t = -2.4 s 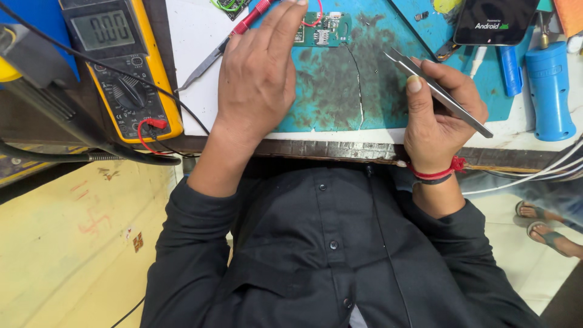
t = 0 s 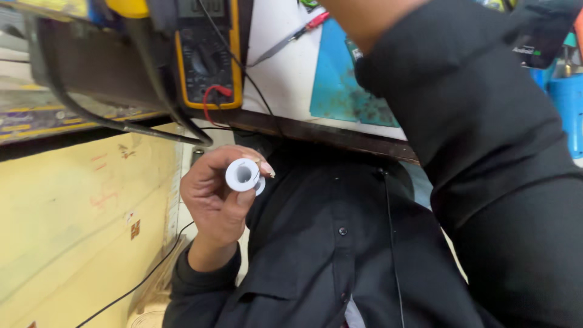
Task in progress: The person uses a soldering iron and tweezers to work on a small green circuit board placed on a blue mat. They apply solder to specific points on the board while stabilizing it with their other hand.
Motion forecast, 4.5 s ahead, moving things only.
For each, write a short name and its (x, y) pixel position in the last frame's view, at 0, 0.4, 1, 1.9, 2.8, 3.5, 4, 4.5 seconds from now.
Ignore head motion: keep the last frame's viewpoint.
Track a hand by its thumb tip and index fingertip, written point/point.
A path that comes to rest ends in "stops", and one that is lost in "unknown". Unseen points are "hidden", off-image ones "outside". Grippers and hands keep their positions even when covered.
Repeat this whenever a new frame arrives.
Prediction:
small green circuit board: (353, 51) (353, 51) (353, 51) (353, 51) (365, 60) stops
white spool of solder wire: (244, 176) (257, 125) (363, 94) (357, 96) (364, 104) stops
grey soldering iron: hidden (527, 42) (423, 154) (415, 160) stops
left hand: (249, 187)/(244, 162) (270, 134)/(265, 120) (357, 114)/(354, 96) (354, 116)/(345, 102) (356, 126)/(355, 107) stops
right hand: (333, 29)/(327, 18) (489, 16)/(476, 14) (406, 134)/(420, 129) (391, 135)/(406, 134) (395, 135)/(409, 135) stops

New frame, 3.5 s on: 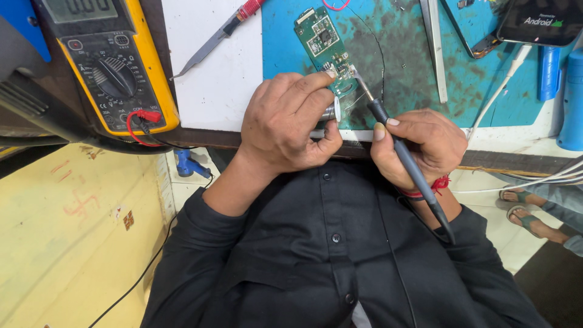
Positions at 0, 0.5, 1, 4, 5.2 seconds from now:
white spool of solder wire: (328, 111) (328, 112) (328, 111) (206, 1) (206, 1)
black and yellow hot air gun: (14, 91) (14, 91) (14, 91) (47, 78) (206, 141)
left hand: (333, 117)/(326, 97) (332, 118)/(328, 97) (332, 118)/(328, 96) (89, 94)/(49, 85) (160, 190)/(151, 136)
right hand: (381, 121)/(394, 125) (381, 123)/(394, 125) (380, 123)/(394, 125) (221, 94)/(190, 82) (401, 76)/(419, 64)

